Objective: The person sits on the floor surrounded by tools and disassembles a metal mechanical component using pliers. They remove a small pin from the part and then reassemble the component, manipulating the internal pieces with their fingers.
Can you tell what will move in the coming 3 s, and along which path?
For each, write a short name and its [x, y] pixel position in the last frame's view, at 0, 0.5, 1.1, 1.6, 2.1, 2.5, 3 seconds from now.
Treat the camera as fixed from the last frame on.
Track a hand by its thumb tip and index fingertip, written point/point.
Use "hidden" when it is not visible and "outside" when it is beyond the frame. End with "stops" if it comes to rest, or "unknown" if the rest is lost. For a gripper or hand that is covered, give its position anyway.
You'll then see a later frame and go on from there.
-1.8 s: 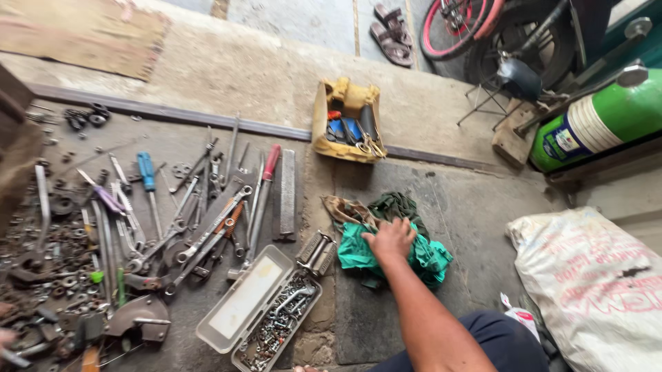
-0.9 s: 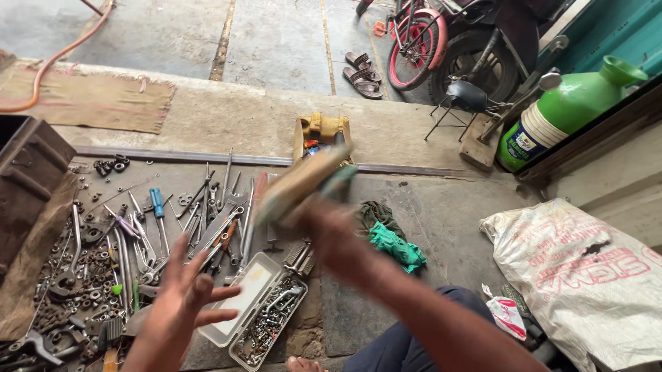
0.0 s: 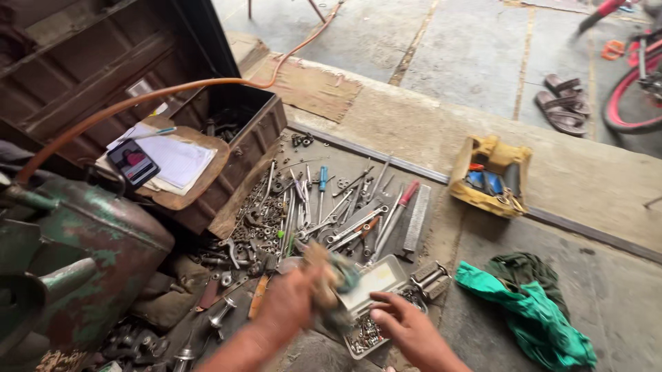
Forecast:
tan rag with teal pattern: [331, 281] [152, 182] [163, 179] [171, 176] [162, 194] [173, 180] [159, 185]
left hand: [318, 292]/[321, 281] [158, 191]/[153, 175] [186, 190]/[159, 175] [162, 159]/[132, 168] [158, 166]/[120, 142] [166, 168]/[139, 153] [164, 200]/[157, 195]
right hand: [375, 314]/[370, 298] [380, 325]/[380, 304] [384, 342]/[377, 327] [388, 343]/[384, 332] [395, 340]/[387, 324] [392, 341]/[384, 325] [388, 340]/[380, 327]

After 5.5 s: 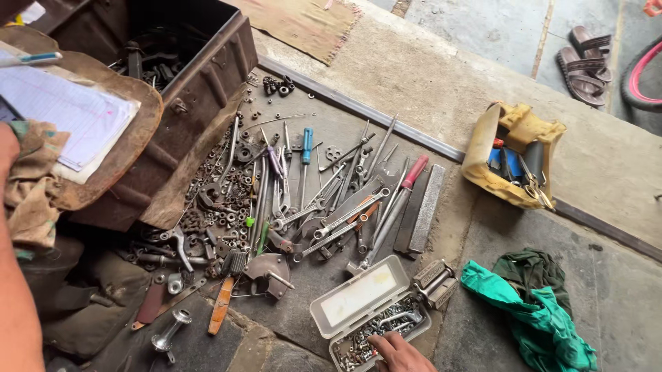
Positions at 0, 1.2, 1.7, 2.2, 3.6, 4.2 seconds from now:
tan rag with teal pattern: [33, 186] [38, 188] hidden hidden [50, 179] [50, 179]
metal bicycle pedal: [435, 283] [435, 283] [435, 283] [438, 286] [377, 341] [315, 355]
left hand: [18, 128]/[16, 112] [32, 132]/[24, 120] unknown
right hand: [381, 363]/[371, 338] [383, 363]/[372, 339] [384, 364]/[380, 344] [446, 330]/[447, 323] [389, 371]/[401, 352] [351, 305]/[354, 288]

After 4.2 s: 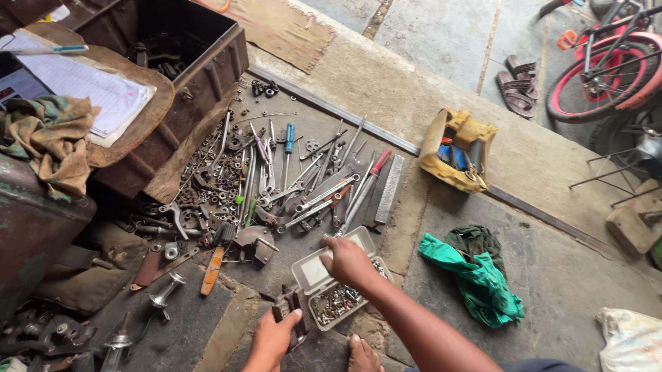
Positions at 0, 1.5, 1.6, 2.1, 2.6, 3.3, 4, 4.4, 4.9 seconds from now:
metal bicycle pedal: [291, 315] [265, 307] [265, 306] [265, 303] [272, 302] stops
orange-handled pliers: [331, 199] [331, 199] [331, 199] [331, 199] [331, 199] [331, 199] [333, 182] [320, 186] [303, 190]
wide flat steel spanner: [323, 187] [323, 187] [323, 187] [323, 187] [323, 187] [323, 187] [323, 173] [295, 151] [295, 151]
left hand: [297, 314]/[291, 307] [265, 309]/[244, 295] [263, 306]/[240, 291] [272, 302]/[234, 277] [284, 318]/[241, 286] [284, 327]/[240, 290] [287, 321]/[241, 285] [284, 324]/[241, 288] [285, 325]/[242, 291]
right hand: [322, 257]/[325, 245] [280, 187]/[263, 174] [285, 187]/[269, 173] [283, 189]/[276, 172] [287, 218]/[306, 196] [290, 188]/[299, 168] [316, 195]/[323, 172] [296, 179]/[293, 159] [341, 183]/[334, 171]

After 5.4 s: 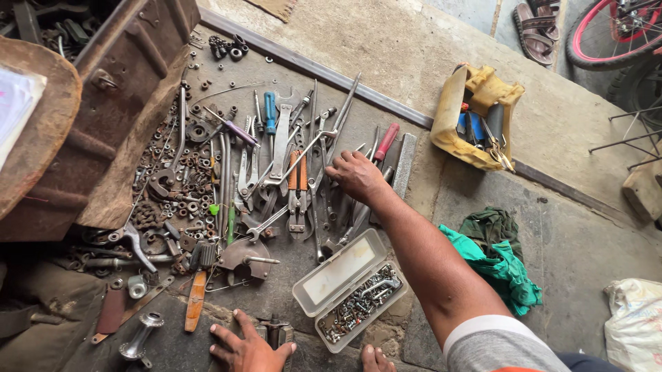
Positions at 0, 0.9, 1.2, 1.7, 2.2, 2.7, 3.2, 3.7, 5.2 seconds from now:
metal bicycle pedal: [274, 336] [274, 336] [274, 336] [274, 336] [274, 336] [274, 336] [274, 336] [274, 336] outside
small silver wrench: hidden hidden hidden hidden hidden hidden [349, 209] hidden [454, 308]
left hand: [292, 345]/[234, 311] [289, 341]/[233, 307] [289, 341]/[233, 307] [291, 342]/[234, 307] [289, 343]/[233, 307] [288, 344]/[251, 312] [282, 337]/[248, 310] unknown
right hand: [342, 180]/[333, 171] [332, 200]/[340, 194] [345, 184]/[349, 183] [335, 195]/[336, 195] [323, 198]/[332, 194] [332, 191]/[331, 189] [337, 192]/[336, 191] [326, 196]/[332, 191] [449, 371]/[426, 358]

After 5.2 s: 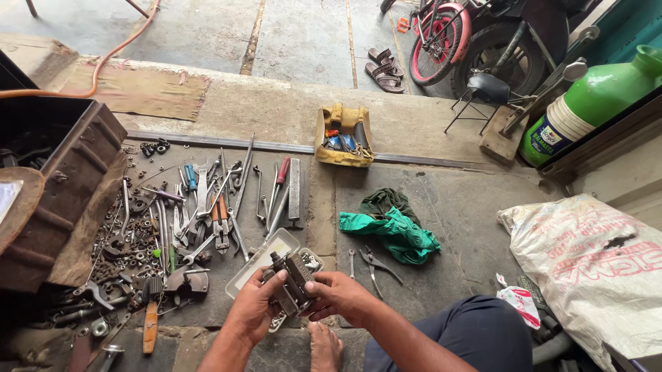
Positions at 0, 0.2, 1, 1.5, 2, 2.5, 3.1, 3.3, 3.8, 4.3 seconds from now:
metal bicycle pedal: [292, 283] [300, 286] [305, 304] [304, 302] [291, 293] [294, 293] [291, 296] [290, 293] [290, 295] [288, 300]
left hand: [280, 272]/[283, 268] [283, 280]/[292, 271] [301, 300]/[284, 273] [303, 304]/[294, 281] [294, 296]/[277, 275] [303, 300]/[289, 275] [314, 311]/[288, 274] [314, 313]/[285, 274] [309, 307]/[287, 275] [291, 296]/[283, 278]
right hand: [309, 282]/[304, 287] [320, 283]/[313, 289] [322, 300]/[317, 299] [314, 310]/[313, 290] [298, 305]/[302, 280] [310, 292]/[305, 276] [308, 298]/[313, 295] [309, 291]/[314, 286] [308, 296]/[310, 288] [295, 306]/[293, 291]

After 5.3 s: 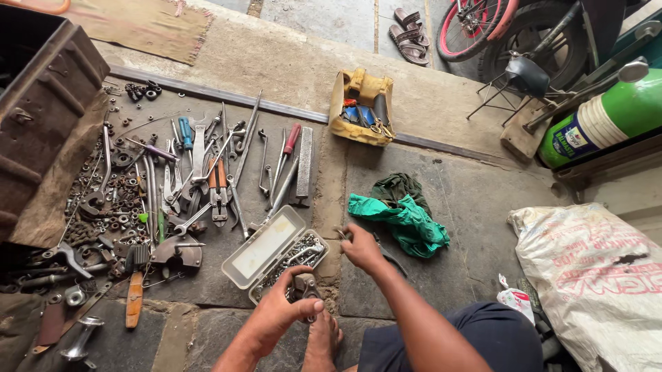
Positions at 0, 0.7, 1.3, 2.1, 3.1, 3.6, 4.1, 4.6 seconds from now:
metal bicycle pedal: [304, 291] [318, 303] [304, 280] [307, 287] [303, 276] [303, 285] [331, 313] [324, 311]
small silver wrench: [342, 235] [330, 297] [319, 285] [327, 306] [303, 320] [355, 293] [375, 286] [369, 266]
left hand: [319, 306]/[311, 273] [334, 328]/[328, 289] [329, 296]/[292, 261] [335, 306]/[294, 258] [329, 301]/[292, 247] [309, 275]/[296, 273] [342, 325]/[341, 301] [339, 322]/[337, 302]
right hand: [344, 244]/[343, 236] [337, 293]/[333, 291] [343, 323]/[329, 289] [318, 345]/[315, 332] [314, 329]/[303, 339] [339, 304]/[339, 281] [349, 294]/[338, 286] [367, 272]/[363, 267]

